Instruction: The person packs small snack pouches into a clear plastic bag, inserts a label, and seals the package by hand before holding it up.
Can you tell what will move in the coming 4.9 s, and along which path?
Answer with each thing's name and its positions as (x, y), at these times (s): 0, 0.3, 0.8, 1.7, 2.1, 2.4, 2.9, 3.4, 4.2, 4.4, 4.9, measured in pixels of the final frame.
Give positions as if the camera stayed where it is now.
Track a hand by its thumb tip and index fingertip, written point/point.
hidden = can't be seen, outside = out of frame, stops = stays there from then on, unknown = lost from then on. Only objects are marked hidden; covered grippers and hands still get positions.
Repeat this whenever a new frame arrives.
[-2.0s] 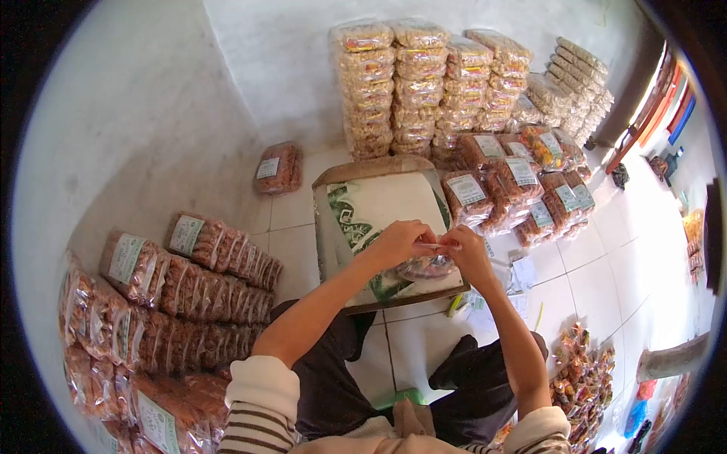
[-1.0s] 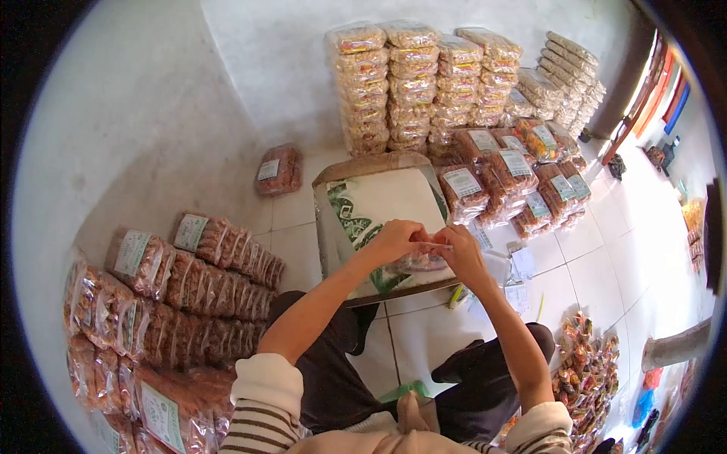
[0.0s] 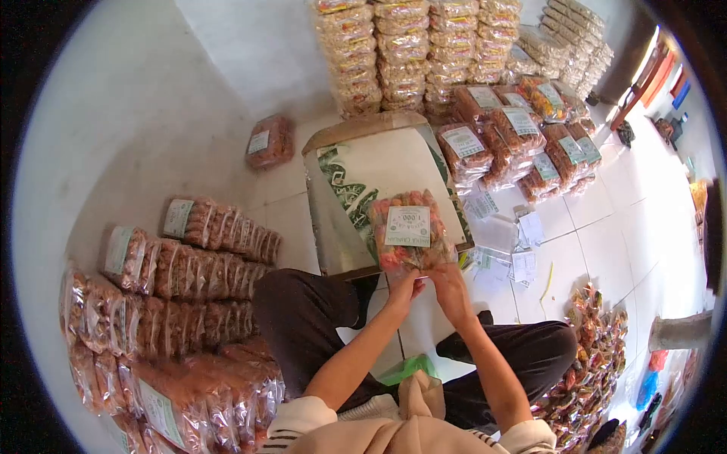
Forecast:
clear labeled bag of colorful snack pouches: (410, 232) (413, 229) (412, 230) (413, 213) (414, 211) (413, 212) (413, 214) (414, 212) (412, 211) stops
yellow-green stapler: (465, 260) (465, 260) (465, 260) (475, 260) (468, 265) (453, 272) (446, 273) (434, 271) (436, 268) (433, 267) (429, 270)
left hand: (417, 268)/(416, 269) (420, 269)/(420, 271) (419, 270)/(419, 274) (427, 252)/(425, 252) (426, 251)/(425, 252) (421, 254)/(422, 257) (421, 255)/(422, 257) (425, 256)/(423, 256) (426, 257)/(425, 259) (425, 256)/(426, 256) (418, 253)/(415, 258)
right hand: (435, 283)/(429, 275) (441, 270)/(435, 276) (437, 268)/(434, 274) (458, 266)/(475, 261) (476, 264)/(475, 260) (464, 266)/(443, 263) (453, 261)/(440, 261) (438, 255)/(428, 261) (435, 247)/(431, 252) (432, 247)/(429, 252) (427, 250)/(422, 256)

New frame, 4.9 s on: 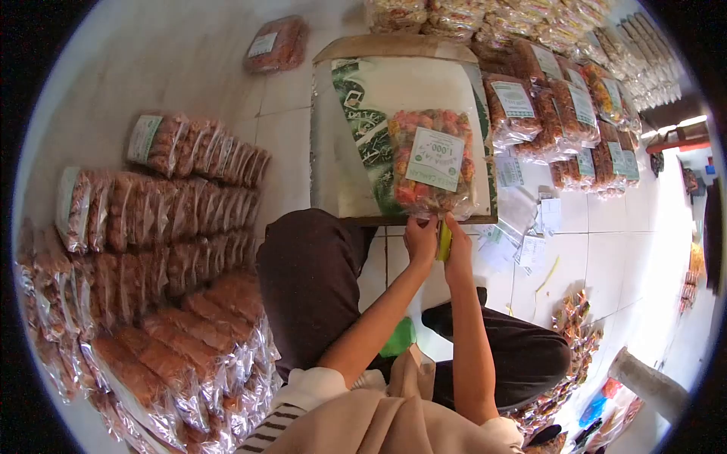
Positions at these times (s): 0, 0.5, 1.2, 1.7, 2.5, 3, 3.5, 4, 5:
clear labeled bag of colorful snack pouches: (433, 162) (427, 163) (438, 165) (457, 126) (449, 123) (438, 131) (452, 169) (600, 205) (698, 255)
yellow-green stapler: (443, 239) (474, 256) (469, 250) stops
left hand: (435, 215)/(428, 219) (432, 216)/(428, 214) (446, 206)/(440, 219) (467, 114)/(464, 92) (452, 81)/(449, 79) (410, 78)/(387, 80) (445, 141)/(431, 136) (615, 211)/(594, 167) unknown
right hand: (449, 217)/(441, 221) (478, 239)/(483, 255) (461, 229)/(466, 213) (487, 109)/(488, 105) (470, 89)/(472, 82) (467, 151)/(469, 140) (521, 199)/(503, 190) (620, 252)/(615, 235) unknown

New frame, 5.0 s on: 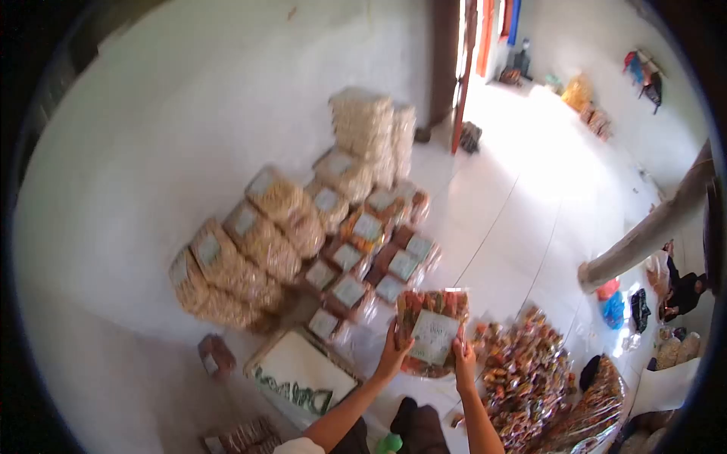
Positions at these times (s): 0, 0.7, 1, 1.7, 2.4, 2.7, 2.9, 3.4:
clear labeled bag of colorful snack pouches: (432, 333) (510, 181) (491, 131) (448, 172) (405, 196) stops
left hand: (414, 341)/(395, 319) (499, 184)/(475, 164) (485, 131)/(462, 119) (454, 169)/(435, 170) (422, 198)/(410, 188) (427, 194)/(417, 188) (462, 228)/(454, 232) (571, 273)/(570, 280)
right hand: (457, 342)/(454, 341) (543, 199)/(549, 179) (518, 131)/(519, 119) (466, 162)/(458, 160) (415, 188)/(415, 186) (433, 182)/(432, 182) (488, 192)/(486, 192) (490, 187)/(490, 186)

